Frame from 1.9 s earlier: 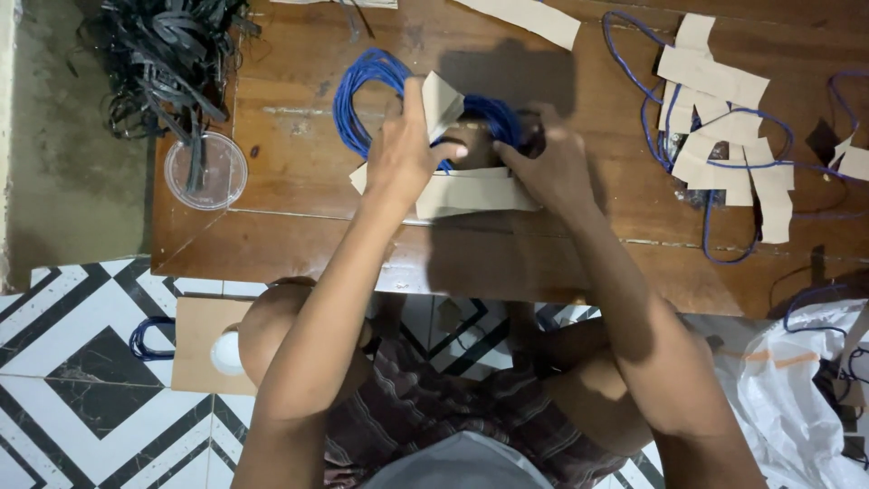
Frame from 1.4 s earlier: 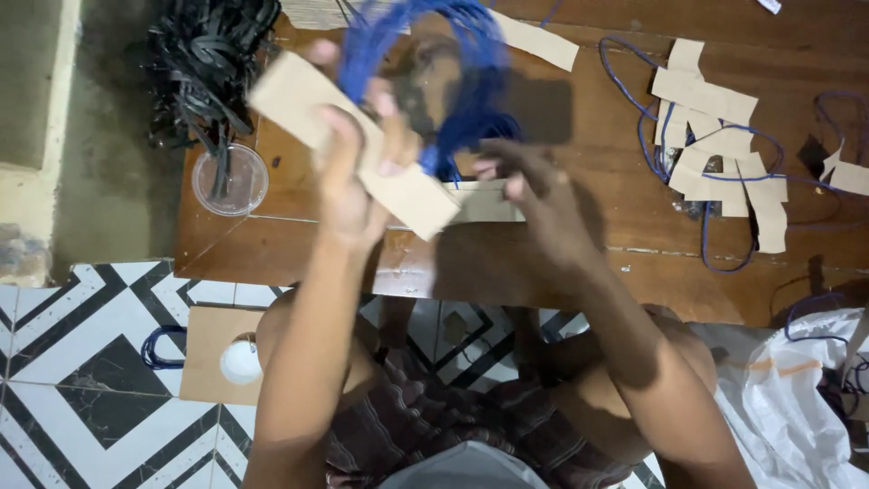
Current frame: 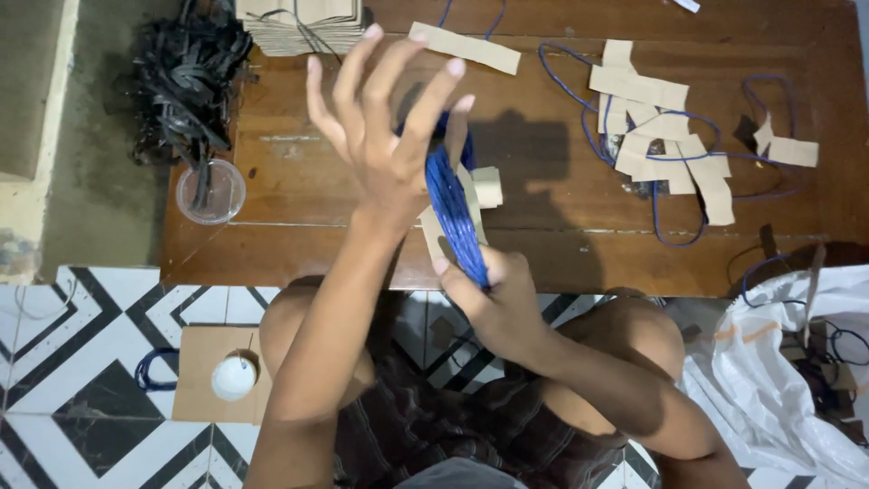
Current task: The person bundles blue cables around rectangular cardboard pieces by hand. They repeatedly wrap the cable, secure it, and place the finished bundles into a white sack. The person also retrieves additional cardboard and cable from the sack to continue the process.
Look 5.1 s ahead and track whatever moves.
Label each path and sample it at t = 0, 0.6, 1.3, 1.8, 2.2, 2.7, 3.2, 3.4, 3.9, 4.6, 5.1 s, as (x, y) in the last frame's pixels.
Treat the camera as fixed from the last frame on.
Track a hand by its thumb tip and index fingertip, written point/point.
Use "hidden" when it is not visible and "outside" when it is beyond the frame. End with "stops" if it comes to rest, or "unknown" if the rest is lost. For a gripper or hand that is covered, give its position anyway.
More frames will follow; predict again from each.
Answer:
bundle of blue cord handles with cardboard strips: (454, 217) (523, 166) (491, 172) (496, 159) (495, 170) (508, 174) (503, 176) (497, 173) (479, 160) (489, 173) (483, 172)
cardboard strip with blue cord loop: (646, 136) (646, 136) (646, 136) (646, 136) (646, 136) (646, 136) (651, 132) (645, 133) (647, 126) (539, 170) (532, 162)
left hand: (467, 87)/(459, 68) (455, 169)/(397, 93) (460, 198)/(487, 196) (523, 224)/(462, 107) (538, 205)/(492, 113) (535, 188)/(490, 130) (483, 148)/(490, 119) (482, 144)/(489, 113) (462, 116)/(470, 158) (518, 227)/(502, 175) (519, 190)/(497, 142)
right hand: (439, 264)/(485, 292) (595, 189)/(600, 233) (590, 155)/(576, 204) (494, 220)/(556, 111) (462, 219)/(470, 181) (504, 217)/(527, 140) (655, 165)/(654, 136) (656, 168)/(651, 154) (666, 155)/(665, 129) (561, 164)/(546, 172) (545, 160)/(544, 141)

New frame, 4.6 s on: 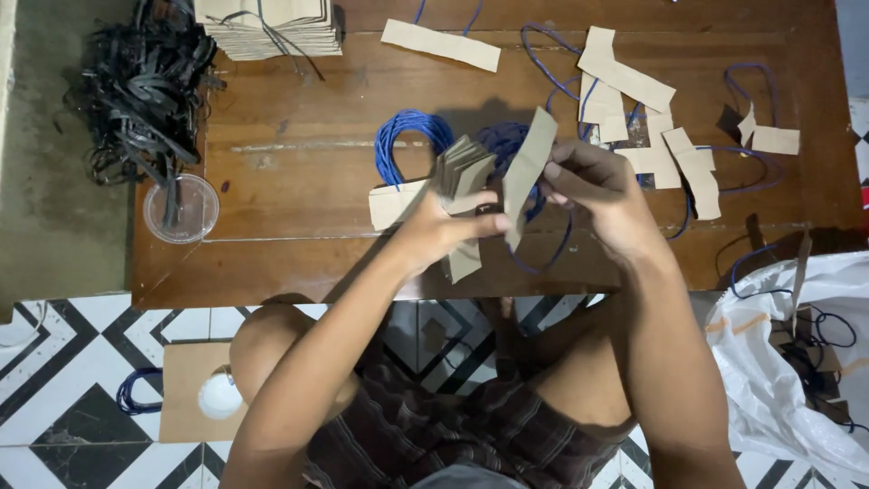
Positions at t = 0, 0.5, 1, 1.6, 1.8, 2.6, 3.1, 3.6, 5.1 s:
bundle of blue cord handles with cardboard strips: (475, 179) (470, 178) (476, 181) (420, 147) (429, 152) (475, 199) (486, 220) (464, 203) (440, 160)
cardboard strip with blue cord loop: (527, 174) (519, 167) (488, 193) hidden hidden hidden hidden hidden hidden
left hand: (508, 235)/(489, 179) (508, 197)/(483, 146) (498, 188)/(468, 167) (395, 113)/(422, 116) (405, 116)/(444, 120) (488, 183)/(492, 202) (511, 231)/(495, 237) (477, 180)/(464, 208) (432, 132)/(433, 169)
right hand: (549, 168)/(535, 177) (533, 165)/(531, 145) (476, 187)/(509, 153) (428, 253)/(420, 207) (420, 264)/(421, 202) (523, 160)/(521, 134) (522, 216)/(509, 182) (510, 181)/(488, 163) (556, 134)/(562, 145)

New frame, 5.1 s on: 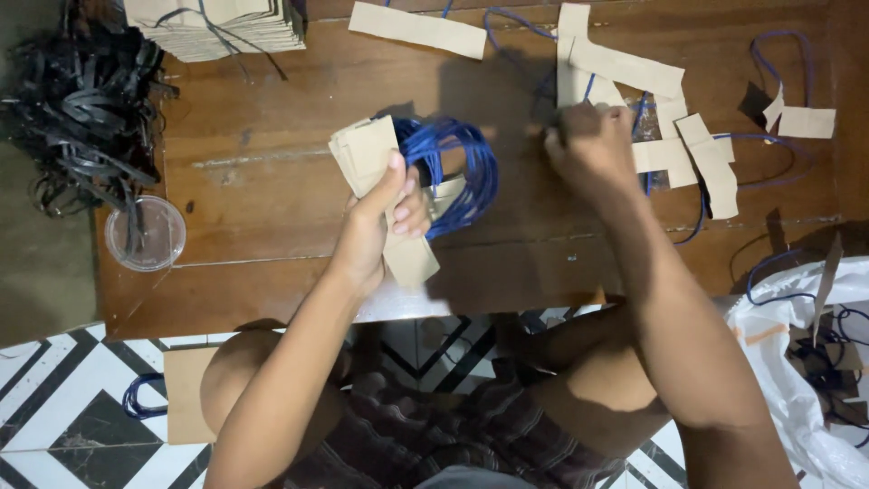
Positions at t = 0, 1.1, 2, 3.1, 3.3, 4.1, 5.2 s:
bundle of blue cord handles with cardboard strips: (411, 187) (420, 193) (470, 213) (473, 192) (466, 200) (409, 167) (393, 164)
cardboard strip with blue cord loop: (603, 99) (407, 213) hidden hidden hidden hidden hidden
cardboard strip with blue cord loop: (572, 56) (572, 56) (572, 56) (572, 56) (572, 56) (546, 84) (381, 201)
left hand: (399, 157)/(404, 198) (434, 194)/(438, 178) (470, 218)/(474, 245) (477, 212)/(480, 202) (481, 210)/(485, 175) (400, 137)/(408, 166) (382, 158)/(410, 154)
right hand: (552, 129)/(559, 141) (507, 170)/(508, 157) (523, 168)/(521, 153) (434, 230)/(429, 198) (473, 213)/(462, 144) (516, 131)/(524, 123) (451, 195)/(468, 166)

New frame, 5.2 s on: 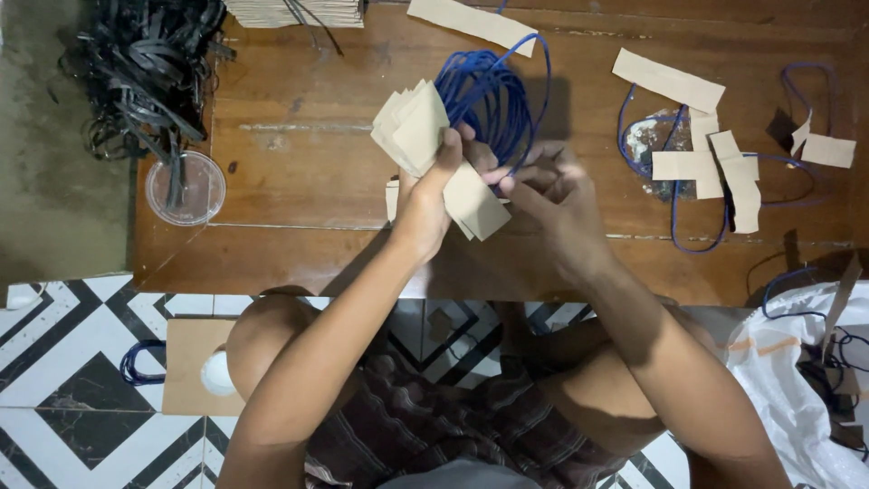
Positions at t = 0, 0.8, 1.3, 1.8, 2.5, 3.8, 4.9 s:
bundle of blue cord handles with cardboard strips: (458, 139) (472, 160) (513, 191) (509, 198) (501, 174) (528, 185) (507, 179)
left hand: (451, 130)/(473, 131) (476, 171)/(471, 185) (530, 208)/(513, 230) (523, 207)/(512, 229) (525, 180)/(505, 206) (497, 192)/(488, 204) (508, 163)/(489, 197)
right hand: (502, 178)/(519, 152) (535, 155)/(576, 98) (557, 149)/(556, 116) (547, 158)/(546, 146) (485, 236)/(528, 122) (479, 199)/(495, 159) (622, 140)/(631, 149)

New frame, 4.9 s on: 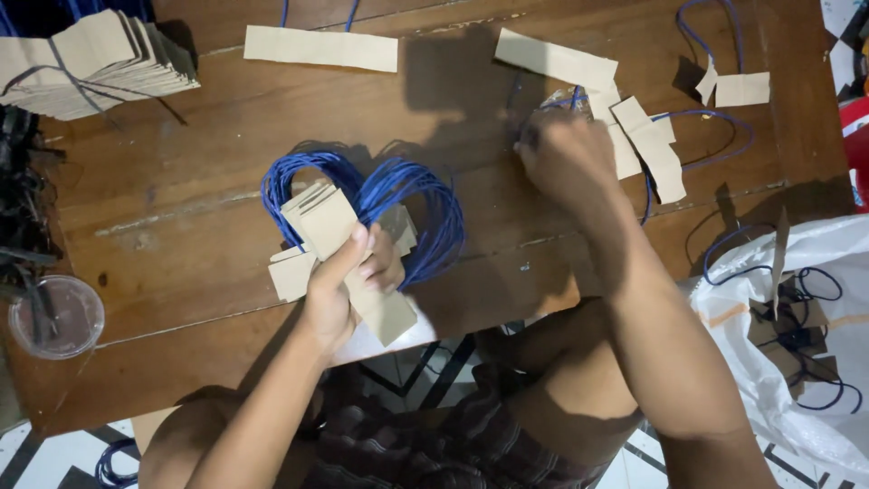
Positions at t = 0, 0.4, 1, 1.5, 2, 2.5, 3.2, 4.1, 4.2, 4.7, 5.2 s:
bundle of blue cord handles with cardboard strips: (376, 244) (336, 233) (324, 263) (375, 290) (381, 262) (380, 255) (391, 255) (304, 243) (304, 247) (328, 263) (369, 219)
cardboard strip with blue cord loop: (555, 61) (483, 22) (346, 278) (351, 322) hidden hidden hidden hidden hidden hidden hidden
cardboard strip with blue cord loop: (612, 128) (612, 128) (612, 128) (612, 128) (612, 128) (612, 128) (612, 128) (500, 148) (467, 152) (336, 279) hidden
left hand: (368, 229)/(364, 268) (307, 211)/(313, 251) (305, 282)/(374, 238) (371, 314)/(385, 334) (350, 256)/(373, 272) (341, 261)/(369, 277) (363, 246)/(388, 268) (269, 232)/(308, 239) (270, 236)/(310, 238) (304, 289)/(360, 218) (403, 253)/(387, 205)
right hand: (522, 136)/(536, 142) (611, 73)/(609, 72) (466, 185)/(464, 182) (408, 222)/(414, 170) (446, 204)/(433, 203) (458, 200)/(465, 223) (458, 218)/(476, 214) (574, 114)/(575, 118) (627, 117)/(625, 110) (467, 183)/(466, 176) (382, 296)/(412, 193)

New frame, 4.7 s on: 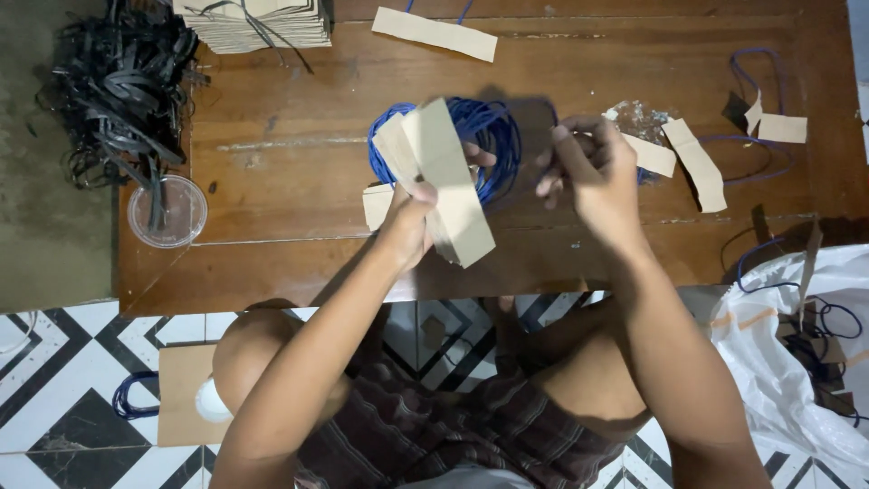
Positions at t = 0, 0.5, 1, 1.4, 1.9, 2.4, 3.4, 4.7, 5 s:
bundle of blue cord handles with cardboard strips: (448, 166) (460, 163) (490, 184) (503, 193) (467, 183) (459, 176) (450, 172) (486, 186) (493, 192)
cardboard strip with blue cord loop: (635, 151) (635, 151) (635, 151) (635, 151) (621, 142) (591, 113) (581, 143) hidden hidden
left hand: (436, 172)/(473, 140) (488, 191)/(474, 158) (498, 206)/(486, 180) (500, 210)/(491, 200) (470, 178)/(450, 216) (457, 166)/(454, 182) (450, 162)/(447, 178) (521, 223)/(497, 190) (506, 209)/(498, 207)
right hand: (562, 131)/(558, 131) (490, 196)/(535, 112) (448, 219)/(470, 154) (458, 216)/(458, 184) (579, 181)/(610, 151) (573, 185)/(580, 156) (661, 157)/(678, 157) (461, 216)/(476, 158) (466, 212)/(471, 177)

